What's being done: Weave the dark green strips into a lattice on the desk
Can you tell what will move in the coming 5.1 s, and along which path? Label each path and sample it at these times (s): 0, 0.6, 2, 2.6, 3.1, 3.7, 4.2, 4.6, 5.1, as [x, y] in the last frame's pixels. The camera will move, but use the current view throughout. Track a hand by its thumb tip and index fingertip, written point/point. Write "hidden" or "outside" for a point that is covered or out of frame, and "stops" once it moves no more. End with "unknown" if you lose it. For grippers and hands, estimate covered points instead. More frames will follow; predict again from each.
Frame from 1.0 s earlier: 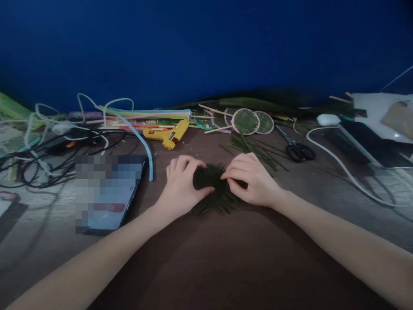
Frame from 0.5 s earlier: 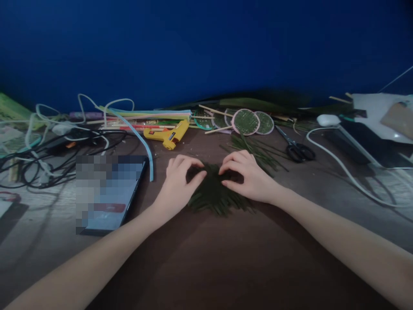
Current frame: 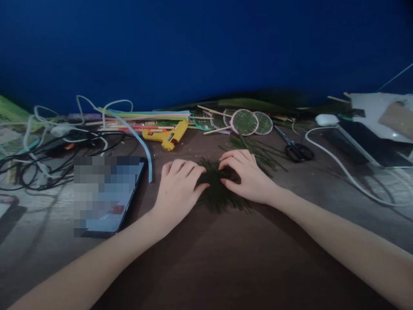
left hand: [205, 183]/[204, 175] [206, 183]/[204, 179] [205, 183]/[204, 179] [205, 183]/[205, 179] [205, 183]/[204, 179] [217, 198]/[218, 183] [202, 180]/[201, 173] stops
right hand: [224, 179]/[222, 173] [224, 179]/[222, 174] [225, 179]/[216, 172] [224, 179]/[219, 172] [225, 179]/[221, 171] [238, 166]/[228, 168] [222, 178]/[227, 178] stops

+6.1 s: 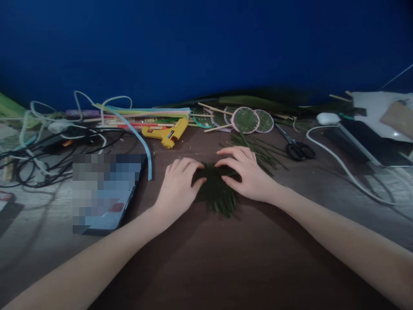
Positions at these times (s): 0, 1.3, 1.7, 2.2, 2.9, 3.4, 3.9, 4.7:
left hand: [201, 178]/[202, 172] [202, 178]/[201, 173] [202, 177]/[205, 170] [202, 178]/[204, 173] [203, 178]/[204, 172] [203, 179]/[204, 173] [200, 177]/[204, 173] [209, 182]/[209, 169]
right hand: [225, 177]/[218, 170] [224, 176]/[221, 175] [223, 177]/[221, 178] [223, 176]/[221, 178] [224, 177]/[220, 178] [224, 177]/[219, 179] [225, 175]/[221, 164] [223, 175]/[222, 170]

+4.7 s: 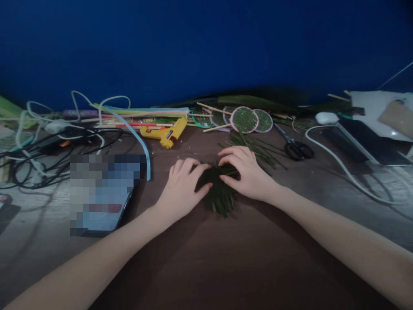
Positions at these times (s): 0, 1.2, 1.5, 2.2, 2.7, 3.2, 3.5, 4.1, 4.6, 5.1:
left hand: [208, 182]/[208, 169] [197, 177]/[198, 172] [199, 177]/[197, 174] [200, 178]/[197, 174] [201, 177]/[198, 171] [201, 178]/[198, 171] [201, 178]/[199, 171] [200, 177]/[196, 168] [201, 178]/[198, 172] [202, 177]/[200, 168]

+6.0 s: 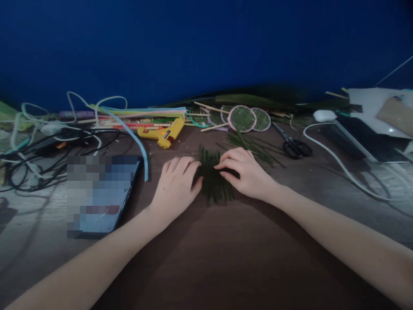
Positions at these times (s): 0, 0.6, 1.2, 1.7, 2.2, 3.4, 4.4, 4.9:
woven lattice of dark green strips: [210, 176] [210, 176] [211, 176] [211, 177] [211, 177] [213, 184] stops
left hand: [198, 176]/[199, 167] [198, 177]/[201, 168] [197, 176]/[198, 164] [198, 176]/[198, 167] [198, 176]/[198, 167] [205, 182]/[198, 174] [204, 182]/[199, 174] [204, 182]/[199, 177]
right hand: [221, 172]/[216, 171] [221, 172]/[216, 170] [223, 172]/[208, 168] [223, 172]/[209, 167] [223, 172]/[210, 167] [221, 175]/[215, 167] stops

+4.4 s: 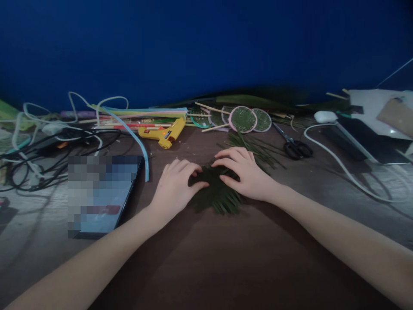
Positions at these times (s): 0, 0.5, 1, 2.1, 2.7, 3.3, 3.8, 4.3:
woven lattice of dark green strips: [214, 185] [214, 185] [214, 178] [215, 177] [219, 177] [210, 177] stops
left hand: [205, 183]/[199, 175] [205, 182]/[200, 177] [212, 189]/[215, 180] [196, 175]/[199, 167] [208, 188]/[216, 183] [190, 171]/[198, 166] [201, 179]/[200, 174] [201, 179]/[200, 173]
right hand: [222, 176]/[214, 169] [222, 176]/[215, 167] [228, 167]/[222, 169] [232, 166]/[224, 161] [241, 158]/[235, 161] [221, 178]/[217, 175] [220, 177]/[223, 173] [220, 177]/[222, 173]

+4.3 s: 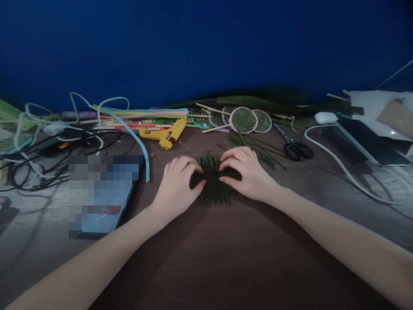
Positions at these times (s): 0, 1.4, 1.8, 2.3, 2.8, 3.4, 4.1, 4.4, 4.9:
right hand: [220, 178]/[222, 174] [221, 178]/[222, 171] [221, 177]/[222, 172] [221, 177]/[222, 172] [221, 177]/[221, 171] [221, 176]/[218, 167] [221, 177]/[218, 170] stops

